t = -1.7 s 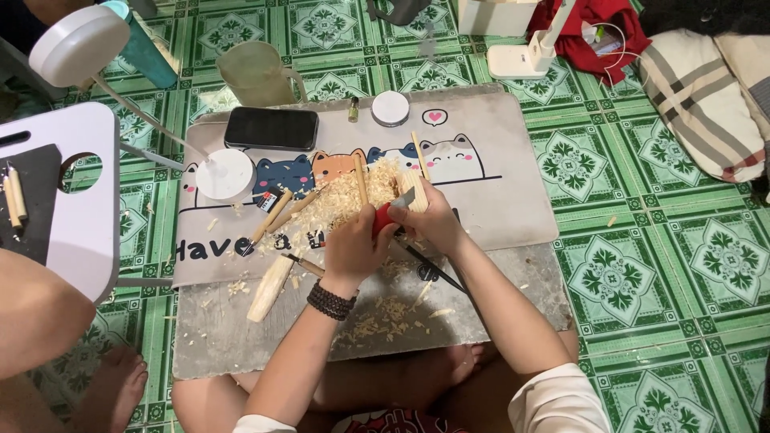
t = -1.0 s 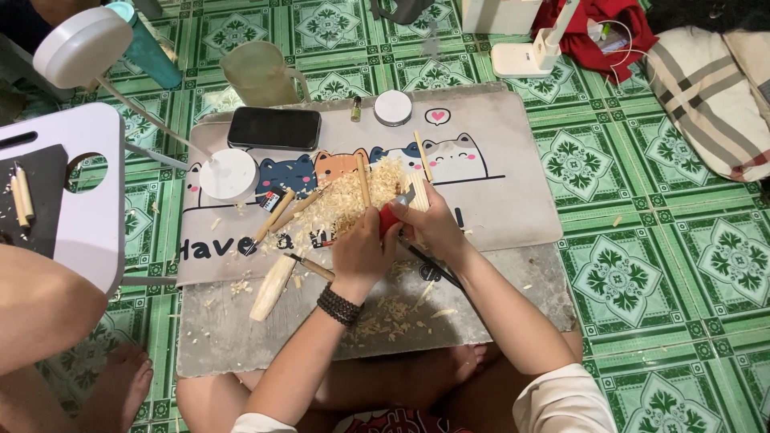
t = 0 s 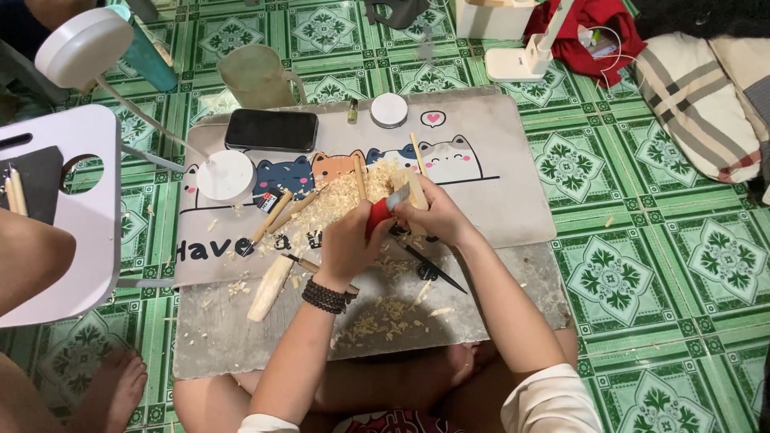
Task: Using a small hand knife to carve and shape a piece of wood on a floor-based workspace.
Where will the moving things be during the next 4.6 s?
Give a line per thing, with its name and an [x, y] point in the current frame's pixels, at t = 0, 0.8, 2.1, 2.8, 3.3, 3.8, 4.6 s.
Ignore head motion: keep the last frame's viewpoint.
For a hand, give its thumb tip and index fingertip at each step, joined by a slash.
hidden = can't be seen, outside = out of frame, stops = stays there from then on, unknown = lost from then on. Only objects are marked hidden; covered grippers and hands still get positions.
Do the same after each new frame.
right hand: [392, 206]/[393, 187] [383, 208]/[397, 203] [380, 212]/[397, 176] [385, 201]/[397, 185] [396, 203]/[404, 177] [389, 213]/[400, 176] [388, 198]/[395, 187]

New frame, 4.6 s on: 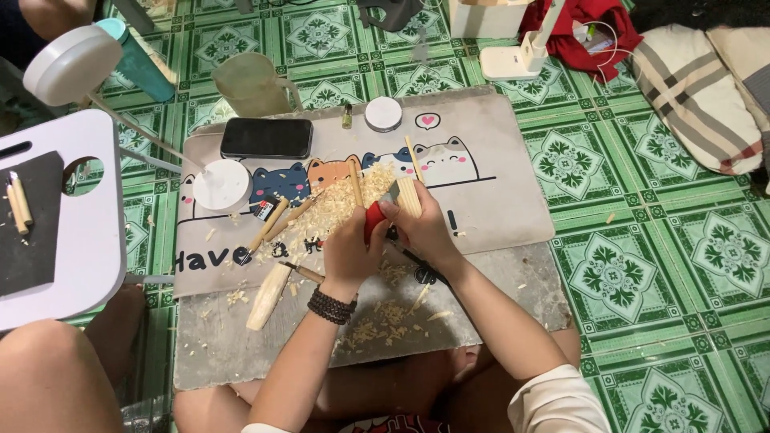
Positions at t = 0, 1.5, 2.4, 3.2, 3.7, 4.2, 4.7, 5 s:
right hand: [383, 203]/[391, 191] [380, 202]/[393, 202] [386, 205]/[390, 191] [386, 216]/[391, 192] [380, 220]/[388, 188] [377, 203]/[391, 206] [380, 216]/[387, 197] [377, 207]/[391, 202]

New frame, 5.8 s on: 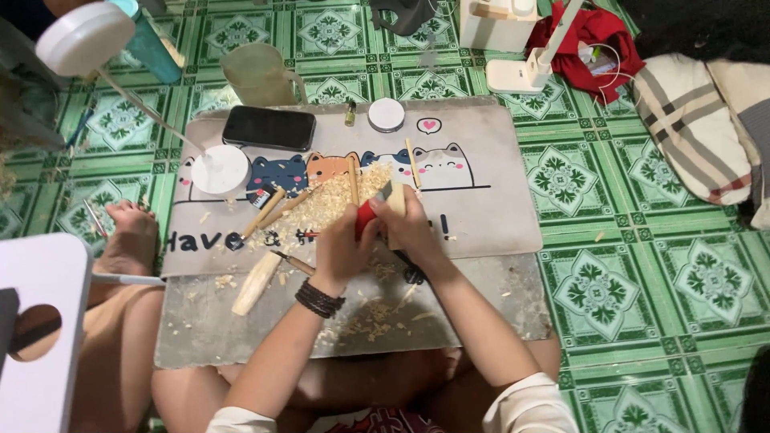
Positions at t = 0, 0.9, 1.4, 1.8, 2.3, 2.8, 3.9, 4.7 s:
red-handled utility knife: [368, 209] [369, 213] [335, 208] [336, 209] [369, 218] [369, 222] [374, 213] [373, 220]
left hand: [383, 224]/[364, 225] [384, 224]/[367, 223] [356, 210]/[357, 212] [357, 209]/[358, 213] [378, 232]/[363, 226] [380, 237]/[364, 230] [386, 228]/[364, 224] [387, 233]/[369, 230]
right hand: [371, 201]/[384, 199] [404, 198]/[400, 177] [377, 213]/[377, 193] [391, 205]/[384, 186] [374, 230]/[386, 188] [380, 226]/[393, 192] [381, 207]/[390, 212] [379, 217]/[392, 192]

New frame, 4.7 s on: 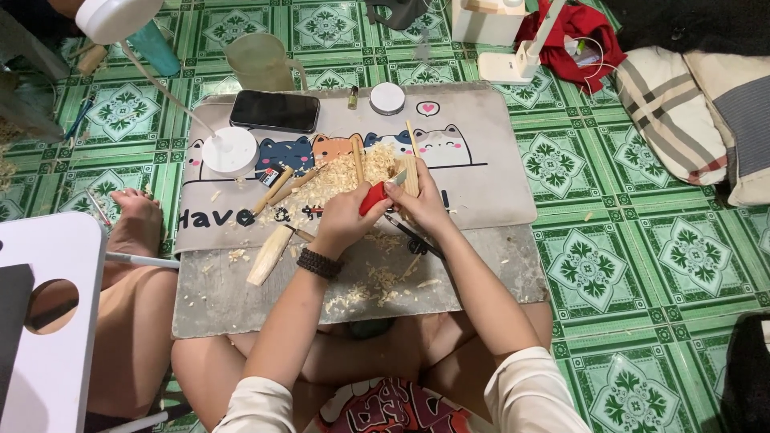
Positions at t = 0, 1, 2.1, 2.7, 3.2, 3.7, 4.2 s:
red-handled utility knife: [378, 192] [380, 191] [380, 190] [378, 192] [378, 190] [367, 178] [364, 177]
left hand: [391, 203]/[373, 203] [390, 205]/[368, 201] [397, 202]/[373, 207] [396, 200]/[376, 205] [397, 197]/[379, 200] [388, 188]/[372, 188] [384, 185]/[365, 187]
right hand: [385, 185]/[396, 163] [386, 178]/[396, 185] [386, 176]/[393, 181] [398, 182]/[395, 172] [397, 177]/[393, 159] [401, 169]/[402, 155] [393, 174]/[393, 166]

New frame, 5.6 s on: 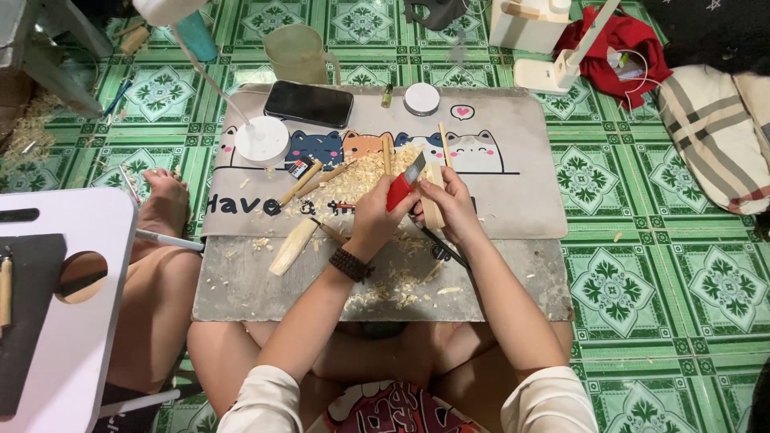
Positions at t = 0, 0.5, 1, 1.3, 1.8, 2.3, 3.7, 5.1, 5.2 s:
red-handled utility knife: [403, 183] [412, 190] [408, 194] [407, 193] [406, 192] [408, 193] [408, 195] stops
left hand: [422, 199]/[404, 186] [427, 208]/[409, 191] [423, 206]/[405, 199] [419, 208]/[403, 194] [418, 209]/[401, 196] stops
right hand: [421, 180]/[422, 174] [431, 187]/[429, 161] [424, 194]/[425, 156] [416, 191]/[419, 158] [419, 183]/[421, 153] [420, 187]/[422, 167] [409, 186]/[416, 184] [431, 183]/[424, 167] [425, 187]/[417, 167]

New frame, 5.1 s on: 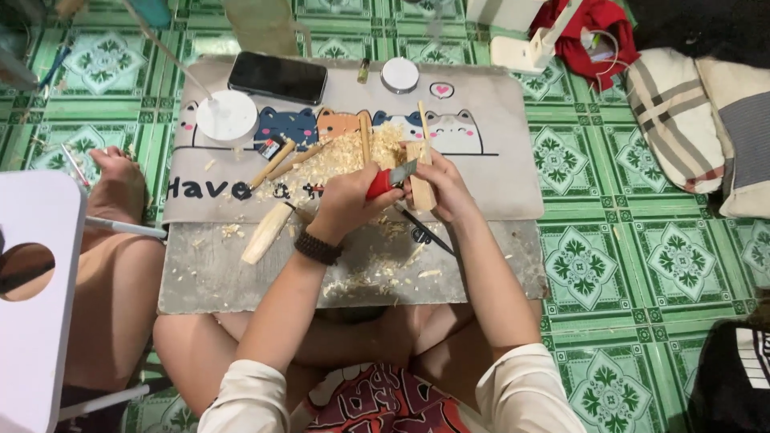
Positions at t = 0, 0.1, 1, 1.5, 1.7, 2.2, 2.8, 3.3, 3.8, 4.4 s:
red-handled utility knife: [385, 180] [386, 181] [382, 178] [384, 175] [384, 175] [383, 178] [383, 177] [376, 164] [377, 173] [384, 177]
small rectangular wood block: [420, 176] [418, 180] [412, 177] [413, 174] [413, 174] [413, 170] [410, 170] [405, 172] [414, 164] [407, 170]
left hand: [401, 195]/[380, 181] [402, 196]/[380, 182] [390, 183]/[373, 183] [389, 181]/[376, 179] [390, 184]/[377, 174] [381, 192]/[372, 175] [379, 191]/[368, 179] [378, 181]/[365, 177] [380, 188]/[368, 178] [385, 185]/[373, 179]
right hand: [414, 166]/[406, 149] [407, 169]/[398, 148] [392, 177]/[394, 154] [390, 177]/[398, 151] [394, 169]/[398, 149] [386, 185]/[402, 150] [377, 190]/[402, 157] [370, 179]/[394, 173] [377, 180]/[406, 146] [365, 194]/[394, 143]

